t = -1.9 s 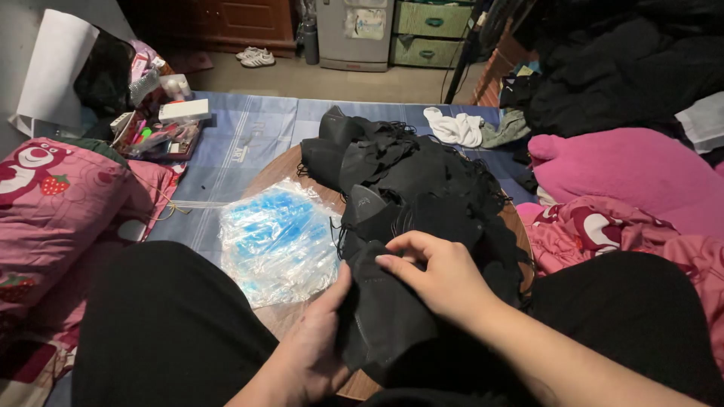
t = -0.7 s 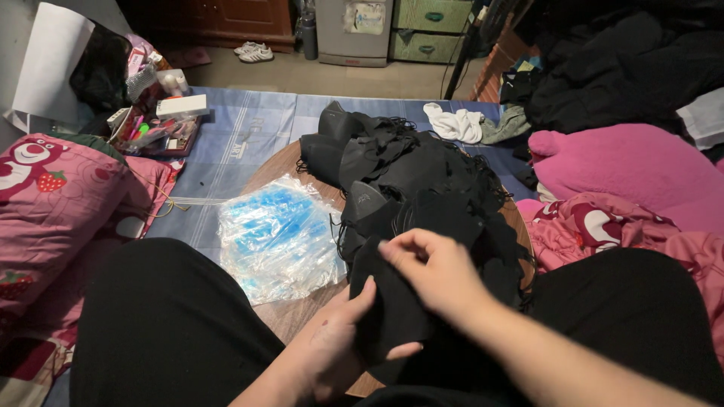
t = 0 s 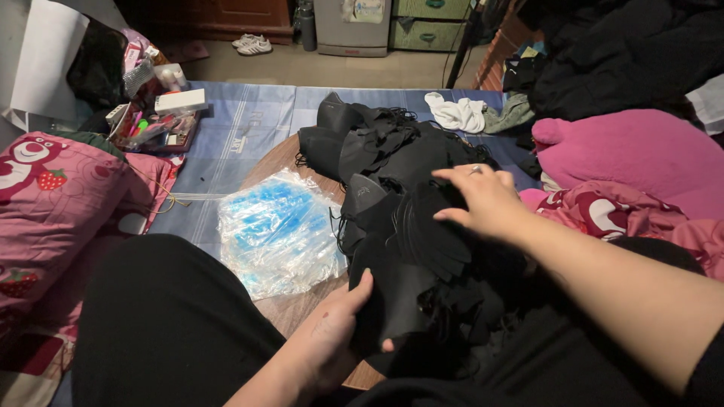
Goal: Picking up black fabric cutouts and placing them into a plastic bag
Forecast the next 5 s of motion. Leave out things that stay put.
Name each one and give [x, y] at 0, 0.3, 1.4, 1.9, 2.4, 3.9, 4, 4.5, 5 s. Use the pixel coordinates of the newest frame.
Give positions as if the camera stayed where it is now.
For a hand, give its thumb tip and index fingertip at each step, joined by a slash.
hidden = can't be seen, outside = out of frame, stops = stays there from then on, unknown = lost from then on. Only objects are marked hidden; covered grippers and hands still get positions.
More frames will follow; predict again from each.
stack of black fabric cutouts: [388, 296] [383, 291] [382, 299] [384, 288] [371, 278] [378, 291] [361, 297] [377, 298] [388, 290]
black fabric cutout: [438, 228] [440, 229] [398, 290] hidden hidden hidden hidden hidden hidden
black fabric cutout: hidden hidden hidden hidden hidden [425, 235] [404, 272] [394, 285] hidden
left hand: [370, 269]/[400, 286] [360, 263]/[388, 286] [369, 262]/[402, 275] [374, 267]/[397, 289] [351, 257]/[382, 292] [362, 261]/[387, 279] [370, 260]/[400, 292] [355, 251]/[402, 268] [361, 255]/[406, 294]
right hand: [442, 217]/[438, 177] [446, 210]/[440, 183] [394, 256]/[392, 241] [386, 260]/[393, 227] [405, 268]/[399, 248] [429, 207]/[422, 180] [398, 241]/[395, 219] [383, 262]/[387, 241] [389, 252]/[392, 238]

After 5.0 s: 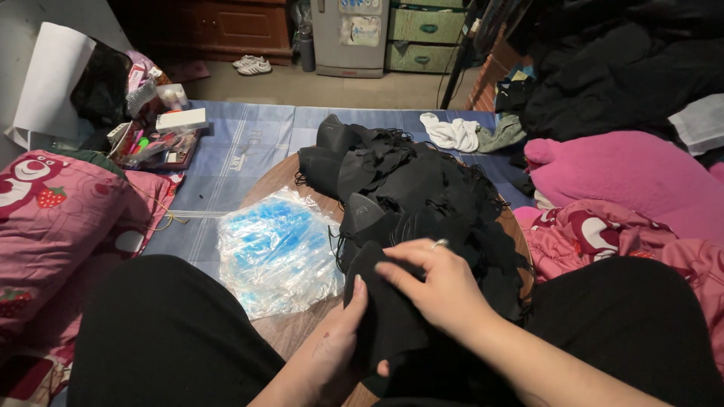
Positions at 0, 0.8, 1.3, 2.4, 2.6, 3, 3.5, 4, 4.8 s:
stack of black fabric cutouts: [385, 311] [364, 289] [377, 301] [376, 302] [375, 302] [358, 308] [372, 317] [375, 312] [378, 315]
black fabric cutout: hidden hidden hidden [438, 257] [442, 252] [409, 278] [389, 305] hidden hidden
left hand: [358, 276]/[402, 315] [338, 270]/[374, 284] [355, 277]/[384, 300] [353, 274]/[378, 292] [352, 275]/[379, 292] [357, 281]/[389, 287] [337, 268]/[393, 283] [367, 279]/[397, 302] [362, 283]/[388, 307]
right hand: [386, 272]/[389, 258] [414, 259]/[413, 261] [430, 265]/[434, 222] [433, 268]/[439, 235] [460, 233]/[457, 219] [411, 252]/[407, 234] [386, 272]/[389, 267] [387, 282]/[380, 259] [392, 294]/[392, 257]

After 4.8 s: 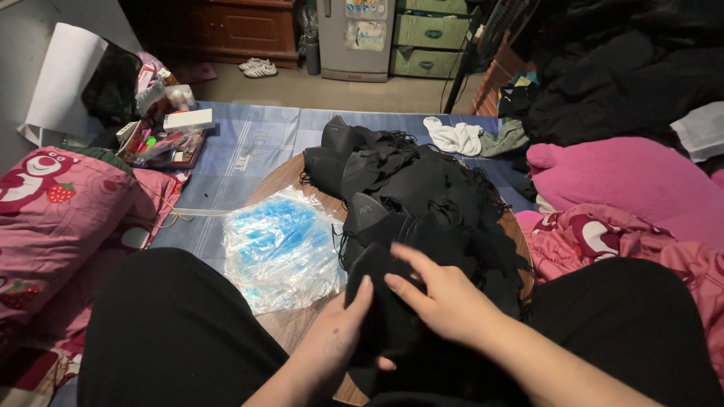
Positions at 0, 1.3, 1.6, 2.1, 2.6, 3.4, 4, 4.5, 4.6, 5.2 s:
stack of black fabric cutouts: [382, 308] [373, 294] [375, 295] [362, 288] [385, 312] [397, 313] [384, 296] [390, 244] [375, 243] [378, 255]
black fabric cutout: hidden [440, 257] [448, 252] [414, 245] [396, 303] hidden hidden hidden hidden hidden
left hand: [368, 276]/[392, 300] [351, 267]/[380, 296] [351, 266]/[380, 297] [347, 263]/[387, 285] [337, 257]/[400, 275] [380, 283]/[409, 303] [367, 271]/[400, 296] [368, 224]/[398, 242] [350, 227]/[381, 240] [354, 237]/[387, 251]
right hand: [396, 288]/[396, 252] [441, 255]/[456, 236] [470, 222]/[466, 212] [435, 213]/[450, 231] [393, 278]/[392, 237] [405, 271]/[395, 264] [404, 280]/[406, 271] [443, 227]/[438, 232] [453, 224]/[443, 224] [446, 275]/[460, 224]

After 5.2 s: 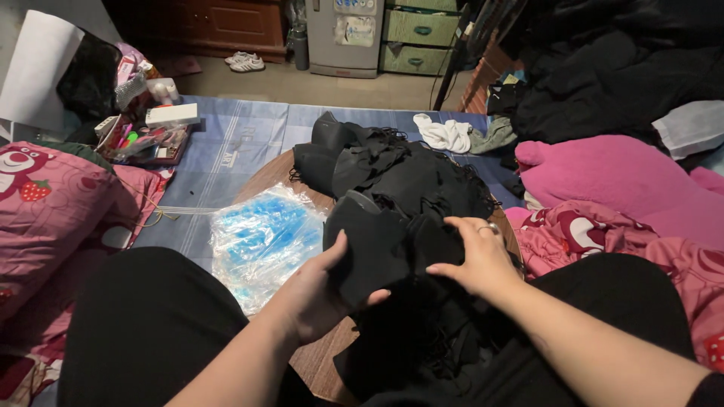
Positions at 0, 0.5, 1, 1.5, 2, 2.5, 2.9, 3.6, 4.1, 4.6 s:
stack of black fabric cutouts: [368, 251] [372, 261] [373, 265] [363, 279] [368, 289] [375, 291] [388, 284] [372, 272] [378, 281] [371, 278]
black fabric cutout: [439, 249] [442, 258] [456, 243] [407, 269] [389, 280] [398, 285] hidden hidden hidden hidden
left hand: [343, 233]/[376, 247] [351, 242]/[381, 257] [351, 246]/[383, 259] [360, 255]/[392, 275] [328, 245]/[396, 266] [347, 244]/[410, 276] [380, 267]/[400, 287] [360, 257]/[379, 271] [371, 271]/[384, 290] [360, 262]/[382, 283]
right hand: [436, 271]/[449, 220] [452, 248]/[456, 229] [481, 214]/[477, 206] [410, 242]/[407, 230] [393, 255]/[397, 246] [394, 257]/[404, 247] [394, 259]/[398, 240] [438, 232]/[423, 235] [426, 260]/[435, 231] [438, 225]/[445, 228]

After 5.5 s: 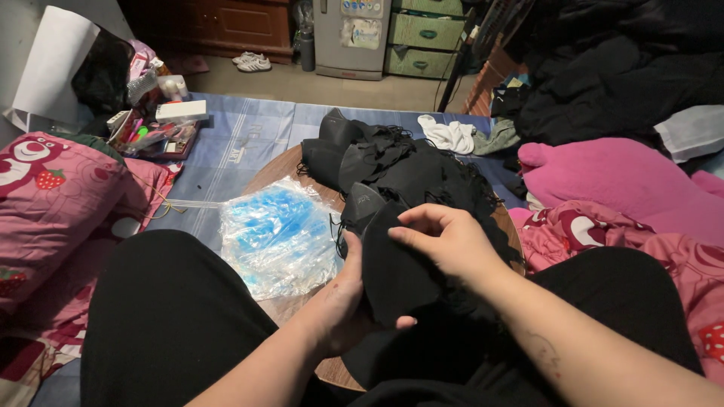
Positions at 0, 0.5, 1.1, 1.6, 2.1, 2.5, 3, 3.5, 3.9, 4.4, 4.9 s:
stack of black fabric cutouts: [369, 271] [384, 274] [389, 262] [396, 277] [394, 276] [386, 262] [378, 252] [378, 255] [380, 259] [363, 264] [384, 273]
black fabric cutout: hidden hidden hidden hidden hidden hidden hidden [436, 245] [447, 246] [398, 258] [401, 273]
left hand: [345, 226]/[407, 252] [382, 236]/[421, 268] [389, 255]/[398, 272] [392, 269]/[394, 267] [388, 263]/[393, 282] [368, 236]/[394, 271] [353, 227]/[382, 263] [356, 230]/[385, 265] [357, 232]/[387, 268] [374, 242]/[394, 273] [374, 231]/[414, 271]
right hand: [398, 237]/[399, 229] [400, 235]/[404, 229] [399, 238]/[400, 218] [394, 239]/[384, 228] [394, 244]/[380, 206] [417, 258]/[417, 246] [426, 268]/[424, 217] [434, 259]/[445, 216] [466, 216]/[477, 214] [406, 234]/[408, 229] [396, 247]/[397, 223]

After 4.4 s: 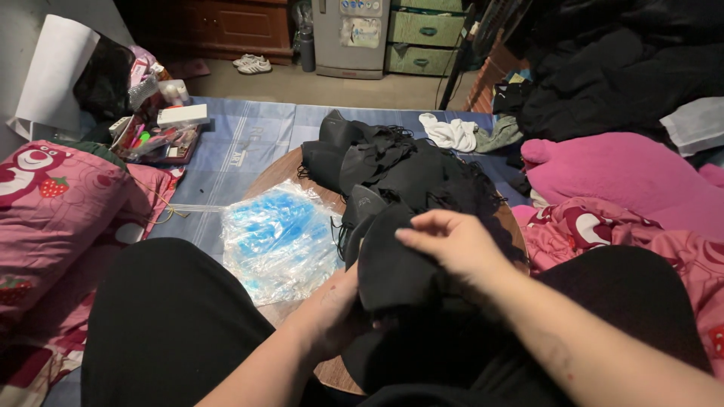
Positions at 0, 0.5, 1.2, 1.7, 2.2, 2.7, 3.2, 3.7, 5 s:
stack of black fabric cutouts: [362, 269] [383, 278] [394, 278] [394, 282] [381, 263] [381, 266] [381, 267] [377, 276] [385, 265]
black fabric cutout: [398, 262] [400, 278] hidden hidden hidden hidden hidden hidden hidden
black fabric cutout: hidden hidden hidden hidden [440, 255] [440, 256] [441, 215] [395, 268] hidden
left hand: [373, 246]/[393, 278] [372, 236]/[414, 276] [389, 254]/[404, 283] [387, 259]/[398, 299] [363, 244]/[380, 269] [363, 248]/[380, 276] [365, 245]/[385, 268] [343, 228]/[405, 261] [376, 250]/[389, 269]
right hand: [405, 238]/[408, 232] [395, 251]/[396, 227] [401, 255]/[404, 239] [403, 262]/[414, 274] [438, 238]/[449, 234] [440, 254]/[465, 240] [461, 186]/[465, 177] [393, 247]/[398, 228] [406, 253]/[403, 246]

